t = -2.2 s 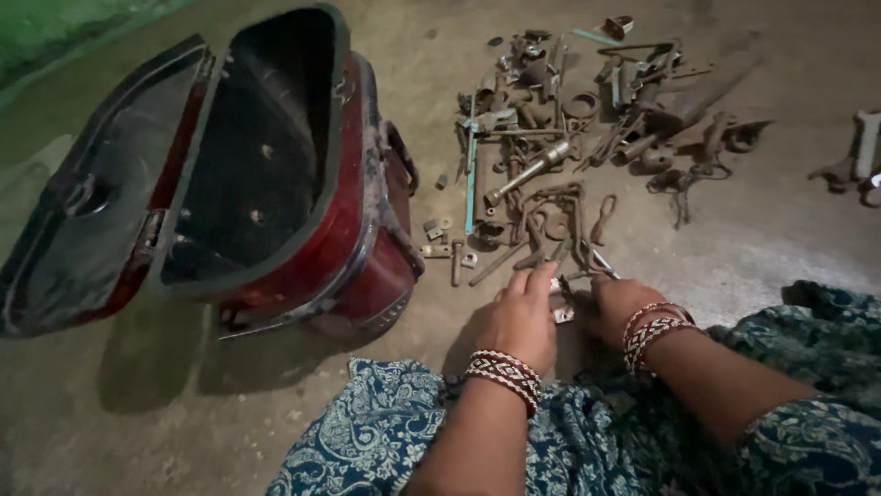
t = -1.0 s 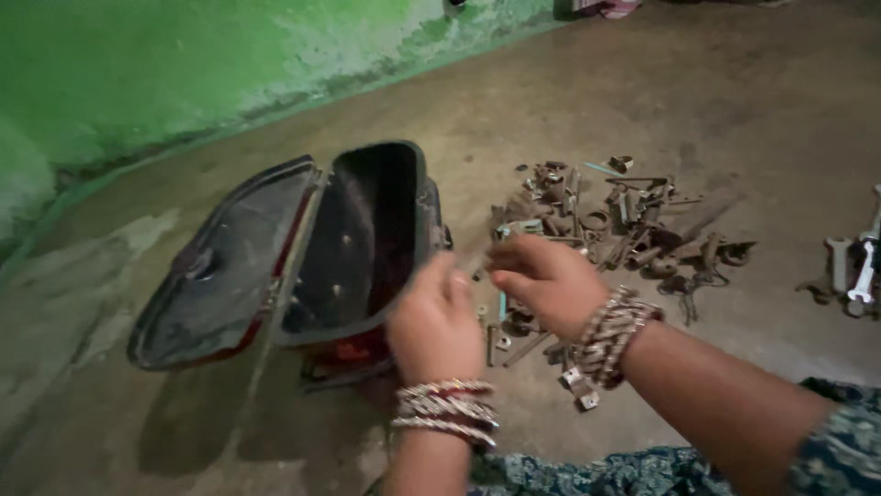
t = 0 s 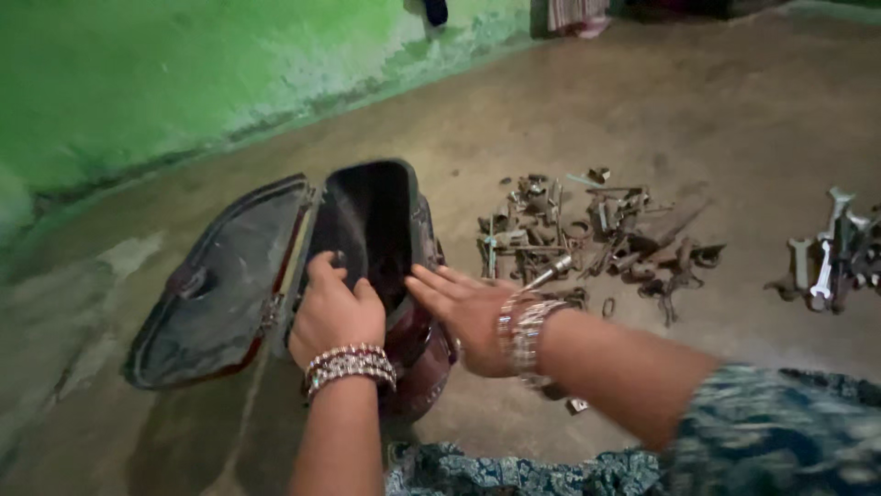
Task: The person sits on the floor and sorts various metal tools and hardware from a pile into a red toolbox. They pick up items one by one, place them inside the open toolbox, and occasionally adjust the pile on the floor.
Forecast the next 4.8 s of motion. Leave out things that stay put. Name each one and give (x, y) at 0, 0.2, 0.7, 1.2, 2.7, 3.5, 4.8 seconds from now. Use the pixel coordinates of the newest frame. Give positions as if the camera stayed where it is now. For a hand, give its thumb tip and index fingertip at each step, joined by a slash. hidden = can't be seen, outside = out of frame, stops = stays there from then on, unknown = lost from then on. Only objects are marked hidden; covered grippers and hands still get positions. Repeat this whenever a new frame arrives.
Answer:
bunch of bent rusty rods: (572, 319) (572, 319) (572, 319) (572, 319) (640, 278) (379, 237) hidden
left hand: (364, 279)/(329, 255) (384, 290)/(364, 273) (551, 340)/(554, 321) (566, 371)/(561, 350) (579, 278)/(600, 269) (330, 280)/(348, 269) (358, 274)/(359, 271)
right hand: (475, 341)/(413, 279) (586, 310)/(514, 251) (665, 350)/(648, 297) (632, 352)/(627, 323) (651, 294)/(647, 298) (382, 218)/(381, 210) (430, 270)/(400, 241)

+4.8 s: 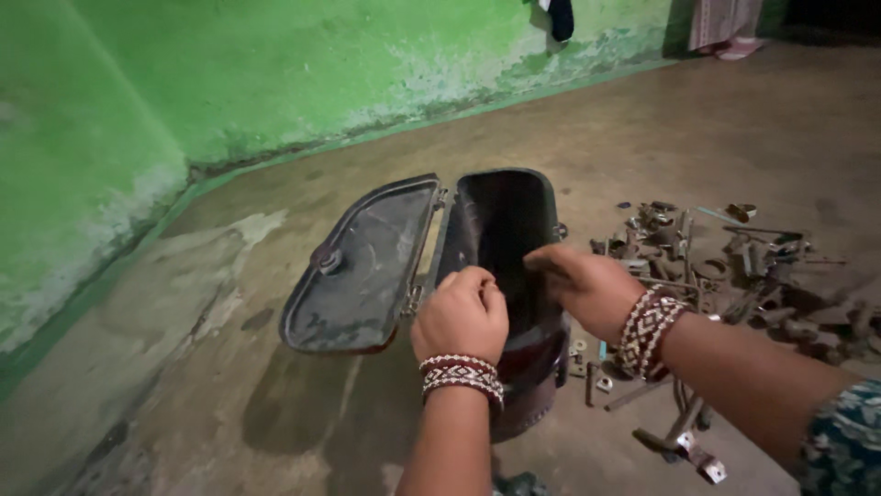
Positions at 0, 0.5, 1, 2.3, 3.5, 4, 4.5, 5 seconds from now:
flat rusty metal piece: (655, 444) (655, 444) hidden (721, 370) (494, 325) hidden hidden hidden
left hand: (489, 285)/(489, 282) (587, 365)/(585, 337) (671, 452)/(678, 445) (740, 389)/(734, 362) (475, 331)/(477, 321) (558, 361)/(569, 335) (668, 463)/(681, 451) (672, 448)/(667, 411)
right hand: (559, 291)/(529, 257) (751, 376)/(716, 349) (792, 456)/(772, 439) (748, 389)/(711, 342) (550, 397)/(501, 308) (736, 407)/(688, 331) (782, 476)/(757, 437) (706, 465)/(690, 416)

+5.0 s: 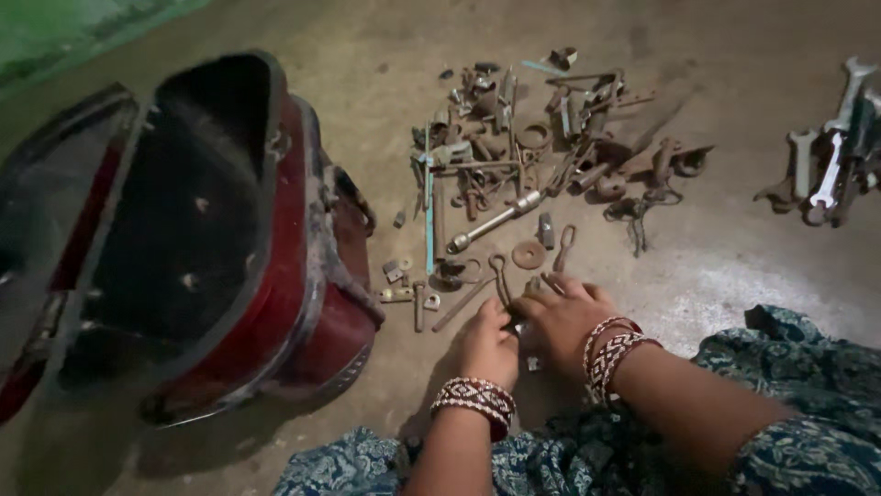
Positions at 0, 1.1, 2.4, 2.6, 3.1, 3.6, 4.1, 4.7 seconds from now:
rusty eye pin: (500, 278) (470, 244) hidden hidden hidden hidden hidden hidden
bracket with white ends: (531, 353) (531, 353) (531, 353) (531, 353) (531, 353) (531, 353) (508, 349) (258, 319)
left hand: (508, 334)/(500, 298) (482, 279)/(475, 271) (183, 284)/(182, 283) (158, 278)/(164, 268) (429, 340)/(438, 324) (497, 367)/(489, 352) (510, 356)/(502, 343) (323, 290)/(310, 229)
right hand: (531, 348)/(517, 298) (515, 344)/(485, 274) (296, 356)/(213, 269) (390, 334)/(299, 244) (585, 357)/(529, 288) (561, 350)/(570, 341) (522, 354)/(527, 340) (379, 294)/(351, 232)

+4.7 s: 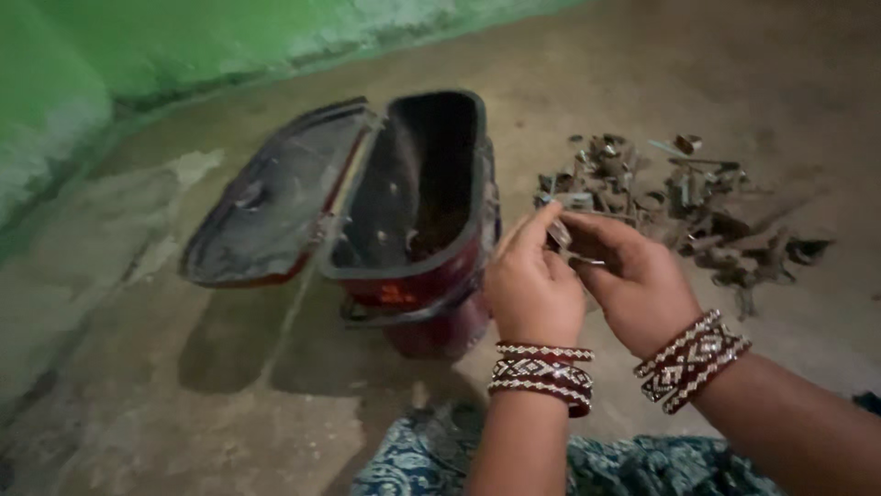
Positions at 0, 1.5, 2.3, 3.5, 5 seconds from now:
rusty ring clamp: (558, 304) (558, 304) (558, 304) (641, 318) hidden
small metal plates and bolt: hidden hidden (528, 282) (638, 321) hidden
left hand: (547, 249)/(555, 204) (565, 291)/(573, 262) (563, 294)/(527, 277) (642, 332)/(632, 330) (455, 218)/(460, 210)
right hand: (575, 266)/(562, 218) (636, 320)/(593, 268) (614, 332)/(596, 295) (651, 336)/(651, 293) (492, 261)/(469, 177)

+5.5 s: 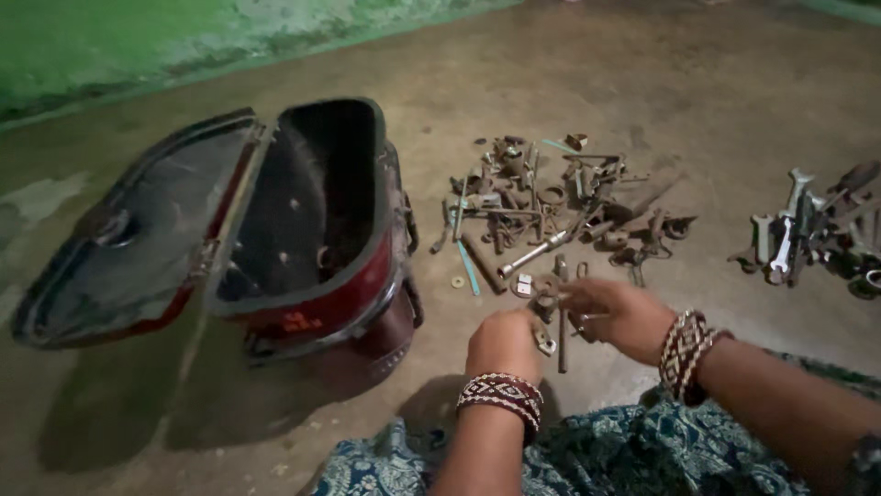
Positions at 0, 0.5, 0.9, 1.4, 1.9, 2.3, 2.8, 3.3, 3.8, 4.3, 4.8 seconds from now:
small metal plates and bolt: (542, 339) (546, 333) (549, 334) (552, 336) (522, 257) (339, 182) hidden hidden hidden hidden hidden
left hand: (524, 339)/(530, 328) (528, 345)/(525, 334) (529, 330)/(531, 333) (539, 334)/(539, 333) (498, 235)/(494, 240) (321, 209)/(321, 212) (344, 218)/(335, 220) (396, 231)/(389, 206) (527, 347)/(534, 346) (531, 326)/(533, 314) (532, 311)/(527, 303)
right hand: (583, 326)/(560, 289) (564, 351)/(559, 330) (552, 348)/(551, 334) (548, 343)/(552, 330) (511, 267)/(518, 245) (345, 199)/(346, 176) (350, 219)/(347, 178) (470, 264)/(432, 203) (629, 291)/(621, 261) (620, 282)/(614, 267) (610, 284)/(599, 262)

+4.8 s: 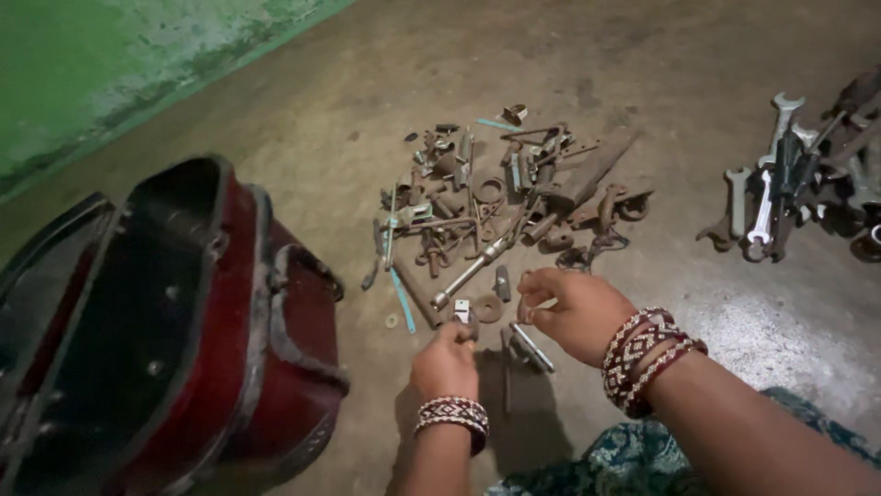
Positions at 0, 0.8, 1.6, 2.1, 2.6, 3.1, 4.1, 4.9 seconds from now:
short silver rod: (531, 347) (531, 347) (531, 347) (531, 347) (531, 347) (523, 328) hidden hidden
thin rusty rod: (505, 372) (505, 372) (505, 372) (505, 372) (505, 372) (507, 354) (151, 322) hidden
rusty ring clamp: (468, 332) (166, 319) hidden hidden hidden hidden hidden hidden
left hand: (471, 343)/(466, 334) (176, 339)/(171, 330) (174, 334)/(177, 315) (300, 384)/(303, 365) (496, 397)/(485, 396) (521, 392)/(510, 384) (154, 370)/(147, 353) (162, 368)/(164, 376)
right hand: (536, 315)/(525, 286) (228, 369)/(179, 290) (247, 407)/(215, 306) (477, 380)/(449, 320) (557, 334)/(549, 323) (535, 349)/(530, 341) (185, 354)/(117, 231) (213, 369)/(191, 322)

